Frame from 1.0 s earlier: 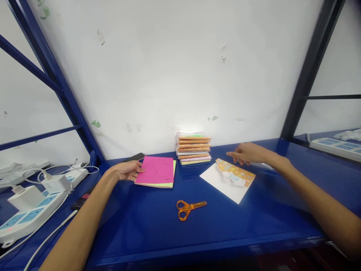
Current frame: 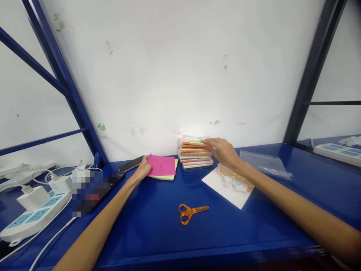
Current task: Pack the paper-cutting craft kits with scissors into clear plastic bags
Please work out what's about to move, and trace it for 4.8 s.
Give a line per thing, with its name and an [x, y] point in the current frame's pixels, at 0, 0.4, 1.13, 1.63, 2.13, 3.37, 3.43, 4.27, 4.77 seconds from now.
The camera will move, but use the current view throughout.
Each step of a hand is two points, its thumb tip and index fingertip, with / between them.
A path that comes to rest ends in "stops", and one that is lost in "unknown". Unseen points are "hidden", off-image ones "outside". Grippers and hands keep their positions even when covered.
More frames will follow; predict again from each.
purple-topped craft paper stack: [192, 141] [193, 142] [190, 155] [191, 157] [191, 157] [185, 161] [186, 161] [178, 158] [179, 161]
orange bunny cover card: [199, 143] [200, 144] [199, 164] [199, 166] [201, 165] [199, 161] [199, 160] [191, 158] [192, 162]
green scissors: [195, 142] [197, 142] [204, 156] [201, 157] [207, 158] [194, 167] [195, 167] [188, 163] [191, 167]
clear plastic bag: [195, 141] [196, 142] [195, 159] [194, 161] [196, 160] [193, 161] [194, 160] hidden hidden
left hand: [155, 160]/[153, 157] [156, 161]/[154, 158] [173, 162]/[172, 152] [174, 164]/[174, 168] [172, 168]/[175, 161] [178, 166]/[181, 160] [179, 166]/[182, 161] [168, 162]/[173, 157] [169, 162]/[174, 158]
right hand: [207, 146]/[201, 142] [214, 148]/[205, 143] [214, 149]/[207, 153] [211, 152]/[204, 157] [212, 150]/[210, 154] [200, 154]/[203, 164] [201, 153]/[205, 163] unknown

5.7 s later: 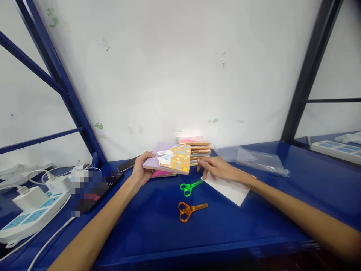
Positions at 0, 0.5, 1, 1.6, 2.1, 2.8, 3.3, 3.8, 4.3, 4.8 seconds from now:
purple-topped craft paper stack: [164, 157] [186, 165] [150, 198] [151, 199] [152, 199] [156, 198] stops
orange bunny cover card: [177, 158] [198, 164] [227, 161] [224, 182] stops
left hand: [156, 154]/[160, 151] [176, 167]/[182, 166] [138, 188]/[141, 183] [141, 196]/[142, 194] [141, 186]/[134, 199] [129, 178]/[131, 169] [134, 188]/[136, 184] [135, 188]/[136, 184] [135, 188]/[137, 183] [137, 182]/[138, 185]
right hand: [199, 161]/[200, 172] [202, 147]/[202, 160] [223, 139]/[223, 150] [220, 147]/[230, 155] [205, 140]/[209, 151] [220, 144]/[223, 155] [214, 160]/[215, 157] [214, 159]/[217, 158] [215, 154]/[222, 159] [216, 156]/[224, 164]

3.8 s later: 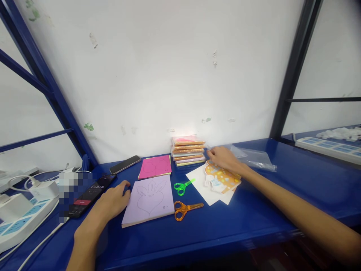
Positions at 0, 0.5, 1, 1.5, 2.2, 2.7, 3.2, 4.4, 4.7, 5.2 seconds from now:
purple-topped craft paper stack: [149, 200] [149, 200] [149, 200] [149, 200] [153, 194] [149, 190] [155, 192] [172, 194] [176, 188] [181, 199]
orange bunny cover card: [216, 180] [216, 180] [216, 180] [216, 180] [216, 178] [221, 159] [207, 187] [195, 196] [195, 188] [202, 199]
left hand: [127, 190]/[130, 186] [128, 190]/[130, 185] [130, 184]/[131, 187] [146, 208]/[139, 186] [150, 210]/[166, 200] [146, 208]/[163, 198] [146, 213]/[155, 215] [183, 226]/[186, 235] [154, 184]/[149, 176] [173, 198]/[160, 183]
right hand: [207, 157]/[210, 157] [208, 152]/[215, 157] [209, 154]/[217, 162] [205, 159]/[217, 166] [205, 158]/[221, 161] [218, 140]/[222, 149] [201, 156]/[213, 166] [191, 186]/[187, 178] [195, 177]/[186, 165] [205, 195]/[198, 180]

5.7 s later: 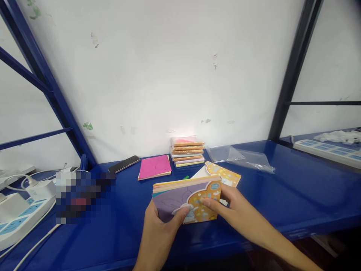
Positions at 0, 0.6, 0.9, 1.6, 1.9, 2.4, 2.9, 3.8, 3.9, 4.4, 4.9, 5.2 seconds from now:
purple-topped craft paper stack: [178, 202] [137, 163] [129, 167] [161, 186] [162, 191] [159, 196] [159, 193] [155, 201] [154, 203] [153, 207] stops
orange bunny cover card: [200, 202] [166, 160] [155, 163] [180, 186] [176, 196] [174, 202] [176, 199] [169, 209] [169, 210] [168, 215] stops
clear plastic bag: [251, 159] [259, 165] [273, 180] [209, 212] [206, 211] [207, 206] [208, 204] [204, 212] [204, 212] [203, 219] [204, 216] [203, 205]
left hand: [188, 201]/[173, 185] [155, 165]/[140, 152] [143, 165]/[132, 154] [168, 176]/[161, 169] [171, 184]/[165, 177] [167, 189]/[160, 177] [167, 184]/[160, 175] [163, 191]/[151, 164] [163, 193]/[150, 163] [163, 199]/[162, 186] stops
right hand: [200, 200]/[194, 193] [263, 172]/[270, 177] [265, 173]/[274, 181] [209, 193]/[206, 197] [208, 199]/[214, 206] [201, 205]/[214, 211] [205, 196]/[217, 204] [202, 205]/[216, 212] [201, 207]/[217, 214] [199, 200]/[212, 214] [193, 199]/[205, 207] [198, 188]/[208, 199]

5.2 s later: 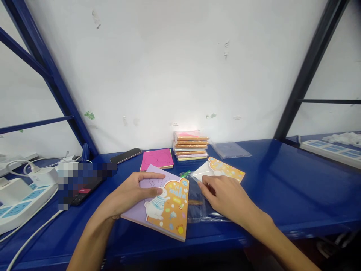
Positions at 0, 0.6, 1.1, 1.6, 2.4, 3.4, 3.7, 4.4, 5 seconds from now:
purple-topped craft paper stack: [154, 199] [161, 194] [160, 193] [162, 193] [159, 194] [162, 194] [164, 195] [165, 193] [167, 193]
orange bunny cover card: [170, 208] [178, 201] [176, 201] [176, 200] [175, 202] [178, 201] stops
clear plastic bag: [209, 200] [216, 211] [214, 205] [214, 206] [216, 209] [221, 210] [224, 211] [223, 213] [220, 206]
left hand: [165, 190]/[165, 178] [172, 186]/[169, 174] [171, 186]/[169, 175] [170, 187]/[169, 178] [167, 189]/[167, 180] [173, 186]/[171, 174] [175, 185]/[173, 174] [174, 185]/[174, 175] [174, 187]/[175, 177]
right hand: [202, 182]/[210, 194] [198, 190]/[205, 201] [197, 217]/[207, 213] [201, 234]/[218, 225] [201, 198]/[210, 201] [205, 191]/[217, 200] [207, 192]/[219, 202] [206, 197]/[224, 204] [198, 230]/[209, 234]

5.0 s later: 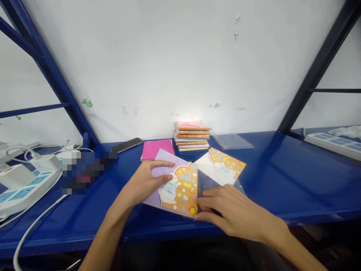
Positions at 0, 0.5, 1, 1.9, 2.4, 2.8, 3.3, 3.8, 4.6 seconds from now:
purple-topped craft paper stack: [168, 181] [167, 184] [167, 182] [172, 180] [172, 181] [170, 185] [171, 188] [172, 190] [195, 118]
orange bunny cover card: [181, 190] [180, 191] [180, 187] [186, 185] [188, 187] [187, 193] [188, 199] [190, 203] [191, 137]
clear plastic bag: [221, 194] [220, 192] [220, 188] [226, 185] [230, 204] [231, 211] [231, 214] [228, 216] [195, 174]
left hand: [175, 175]/[175, 166] [174, 177]/[173, 169] [174, 174]/[171, 166] [181, 171]/[177, 162] [181, 171]/[178, 162] [179, 173]/[177, 162] [179, 177]/[180, 165] [180, 181]/[183, 170] [171, 168]/[164, 138]
right hand: [197, 216]/[208, 220] [200, 209]/[209, 218] [201, 207]/[210, 214] [200, 206]/[204, 209] [206, 192]/[200, 192] [216, 161]/[216, 170] [215, 162]/[215, 173] [213, 160]/[211, 173] [215, 139]/[204, 129]

